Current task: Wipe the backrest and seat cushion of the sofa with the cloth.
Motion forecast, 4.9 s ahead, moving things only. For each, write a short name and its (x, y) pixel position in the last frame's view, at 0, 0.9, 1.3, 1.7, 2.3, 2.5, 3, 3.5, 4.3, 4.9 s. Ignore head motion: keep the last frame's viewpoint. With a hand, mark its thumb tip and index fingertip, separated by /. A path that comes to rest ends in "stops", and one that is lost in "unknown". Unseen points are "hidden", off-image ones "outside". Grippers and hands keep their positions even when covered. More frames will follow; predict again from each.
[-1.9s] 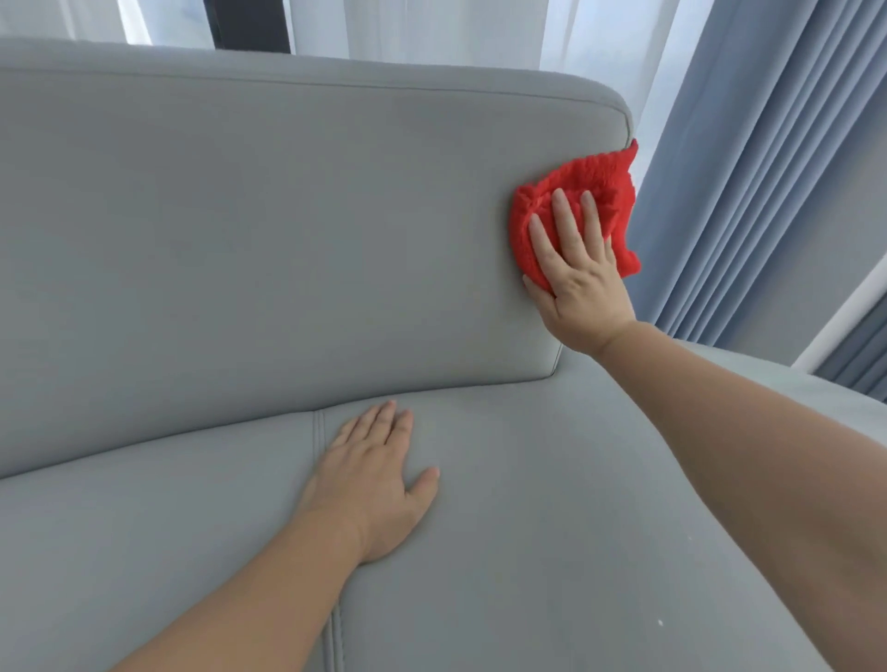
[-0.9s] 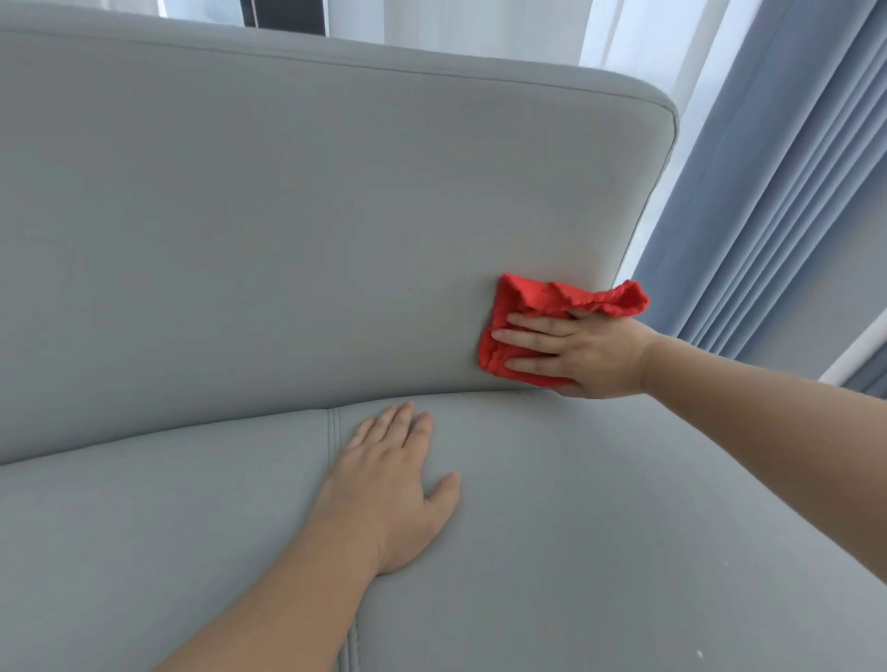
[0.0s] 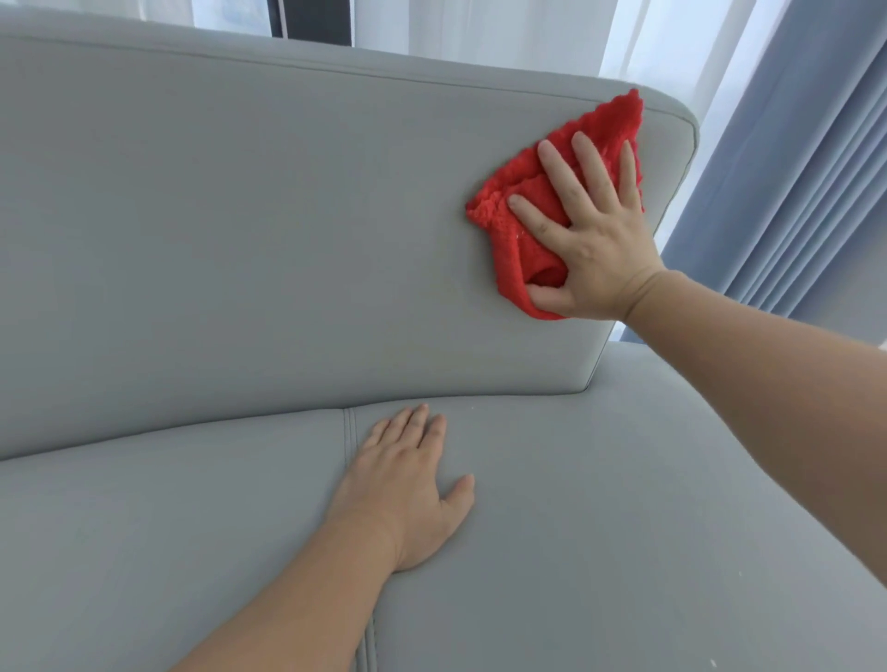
red cleaning cloth: (561, 204) (502, 329) (485, 175) (488, 177) (475, 210) (436, 320) (418, 331) (405, 102) (352, 333) (298, 267)
left hand: (469, 465)/(441, 398) (469, 468)/(441, 397) (466, 468)/(435, 400) (278, 505)/(284, 415) (232, 523)/(247, 429) (237, 529)/(249, 432) (247, 526)/(239, 477) (226, 523)/(242, 427) (229, 526)/(242, 430) (238, 519)/(242, 428)
right hand: (517, 262)/(513, 185) (501, 346)/(470, 332) (478, 170)/(451, 141) (476, 199)/(449, 144) (444, 235)/(440, 186) (430, 347)/(397, 323) (430, 355)/(396, 341) (400, 126)/(367, 62) (374, 375)/(320, 360) (318, 295)/(266, 279)

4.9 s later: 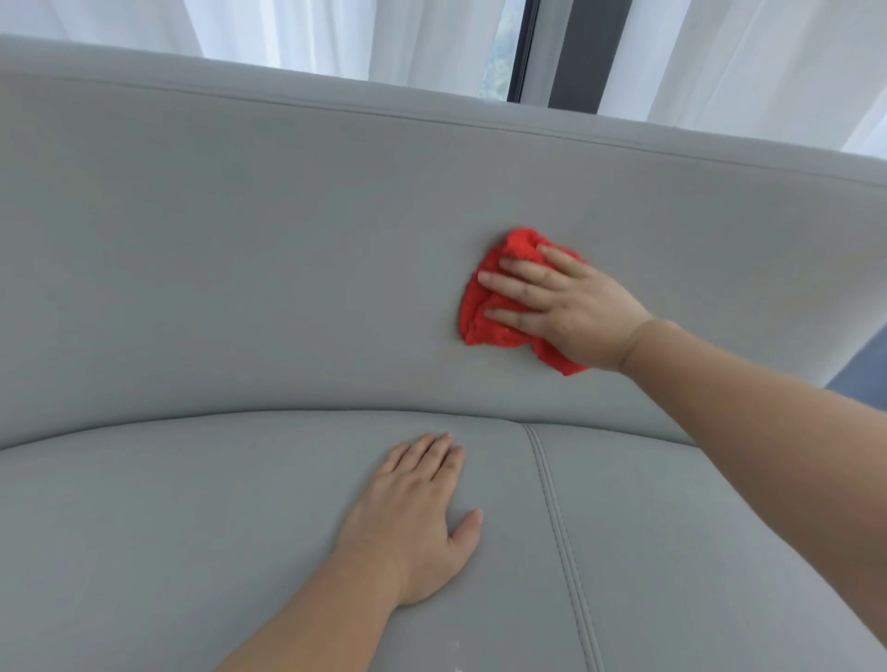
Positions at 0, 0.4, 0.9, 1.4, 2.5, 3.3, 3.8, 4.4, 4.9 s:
red cleaning cloth: (524, 298) (532, 187) (532, 183) (525, 195) (435, 260) (383, 214) (385, 360) (310, 152) (305, 143)
left hand: (480, 504)/(465, 427) (481, 500)/(462, 432) (226, 563)/(260, 466) (224, 564)/(234, 509) (226, 566)/(237, 505) (225, 568)/(237, 509) (226, 575)/(238, 516) (213, 558)/(242, 464) (16, 600)/(114, 489)
right hand: (536, 325)/(495, 305) (530, 212)/(487, 188) (532, 221)/(485, 189) (494, 227)/(484, 170) (444, 291)/(404, 270) (387, 249)/(342, 203) (396, 400)/(356, 382) (313, 190)/(264, 143) (292, 181)/(261, 127)

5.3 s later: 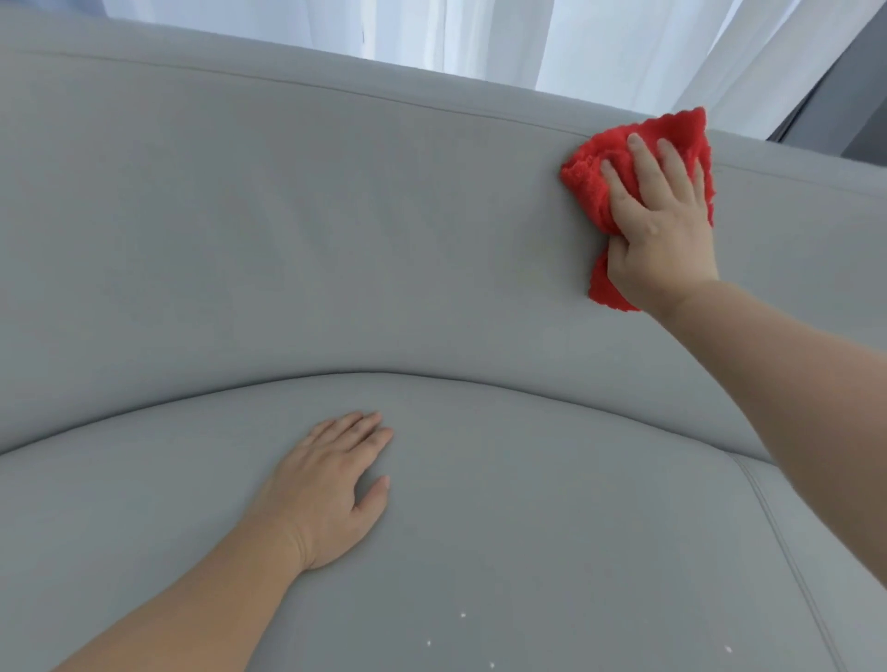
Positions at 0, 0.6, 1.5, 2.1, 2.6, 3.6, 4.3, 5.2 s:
red cleaning cloth: (642, 194) (533, 352) (536, 162) (470, 301) (455, 322) (438, 169) (389, 166) (366, 299)
left hand: (379, 481)/(377, 448) (378, 485)/(376, 450) (378, 489)/(377, 452) (382, 478)/(396, 408) (383, 474)/(393, 410) (147, 519)/(182, 444) (161, 526)/(177, 480) (160, 527)/(178, 478)
right hand: (629, 230)/(605, 168) (533, 378)/(501, 362) (534, 195)/(501, 142) (473, 337)/(437, 311) (457, 351)/(429, 332) (446, 208)/(391, 170) (393, 230)/(348, 150) (385, 337)/(338, 312)

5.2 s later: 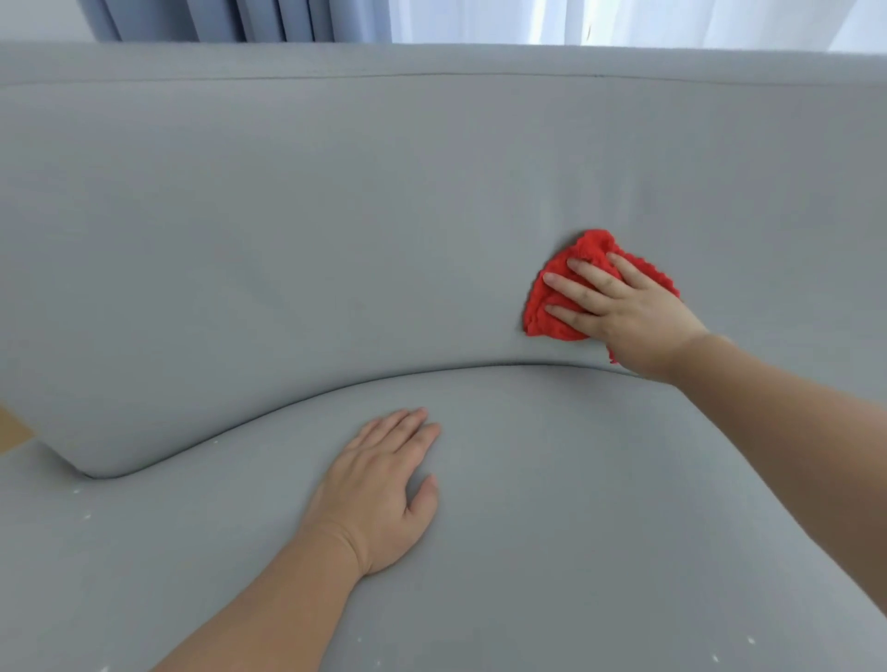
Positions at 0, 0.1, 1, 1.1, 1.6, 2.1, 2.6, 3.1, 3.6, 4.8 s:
red cleaning cloth: (593, 291) (591, 261) (563, 146) (537, 189) (501, 329) (466, 137) (468, 122) (449, 141) (439, 189) (329, 128)
left hand: (427, 480)/(427, 441) (427, 481)/(427, 442) (430, 480)/(426, 441) (432, 478)/(430, 435) (437, 477)/(440, 423) (435, 471)/(441, 413) (369, 484)/(371, 422) (227, 557)/(247, 504) (235, 557)/(254, 500) (235, 561)/(254, 503)
right hand: (611, 331)/(561, 303) (614, 306)/(556, 271) (567, 193)/(531, 129) (549, 233)/(503, 182) (515, 357)/(481, 347) (485, 186)/(424, 134) (492, 180)/(418, 108) (466, 194)/(411, 110) (441, 239)/(414, 164) (343, 185)/(294, 111)

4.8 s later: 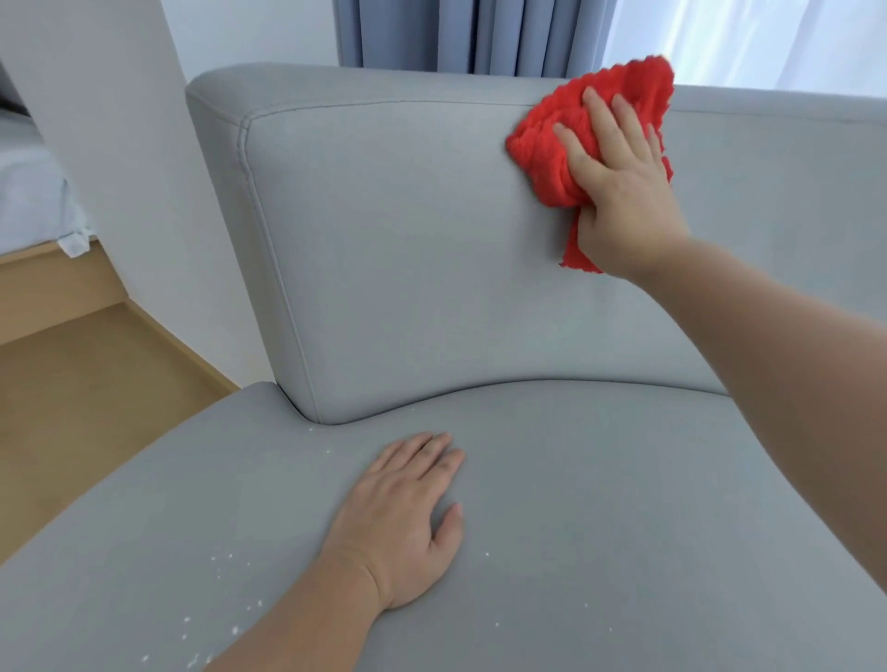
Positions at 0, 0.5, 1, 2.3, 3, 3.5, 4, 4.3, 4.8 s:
red cleaning cloth: (593, 150) (548, 256) (523, 334) (492, 154) (471, 342) (439, 271) (391, 145) (388, 216) (402, 371)
left hand: (453, 511)/(452, 467) (459, 505)/(462, 449) (457, 511)/(457, 463) (218, 492)/(257, 440) (228, 492)/(258, 456) stops
right hand: (595, 198)/(559, 133) (554, 301)/(517, 244) (535, 359)/(487, 336) (501, 222)/(450, 125) (482, 371)/(434, 342) (446, 304)/(402, 267) (407, 191)/(349, 131) (403, 261)/(348, 217) (443, 400)/(376, 392)

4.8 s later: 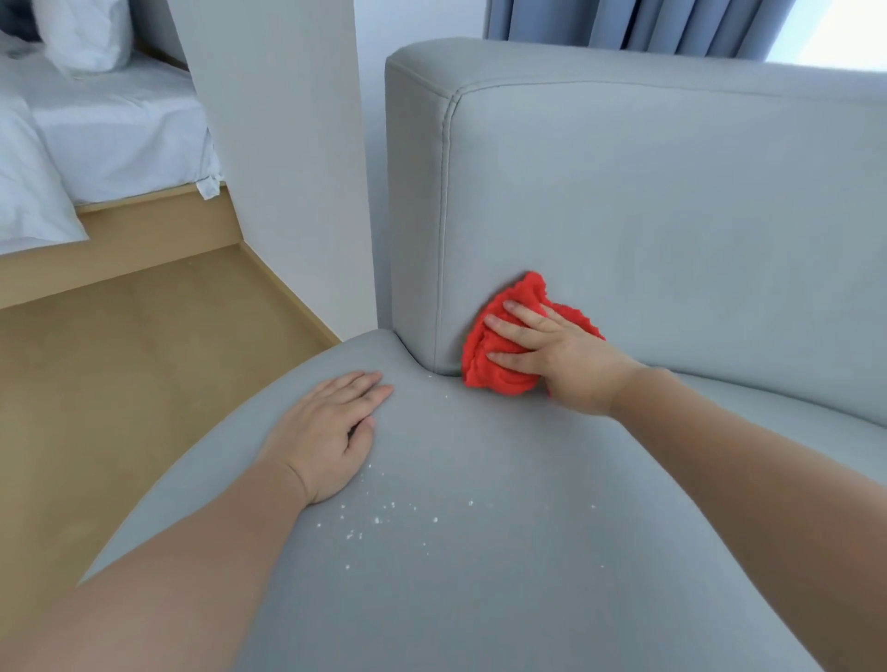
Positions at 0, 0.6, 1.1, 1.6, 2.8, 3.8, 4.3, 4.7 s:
red cleaning cloth: (520, 337) (828, 623) hidden hidden hidden hidden hidden hidden
left hand: (368, 414)/(386, 391) (711, 435)/(713, 419) unknown
right hand: (554, 370)/(494, 353) (822, 607)/(801, 536) unknown

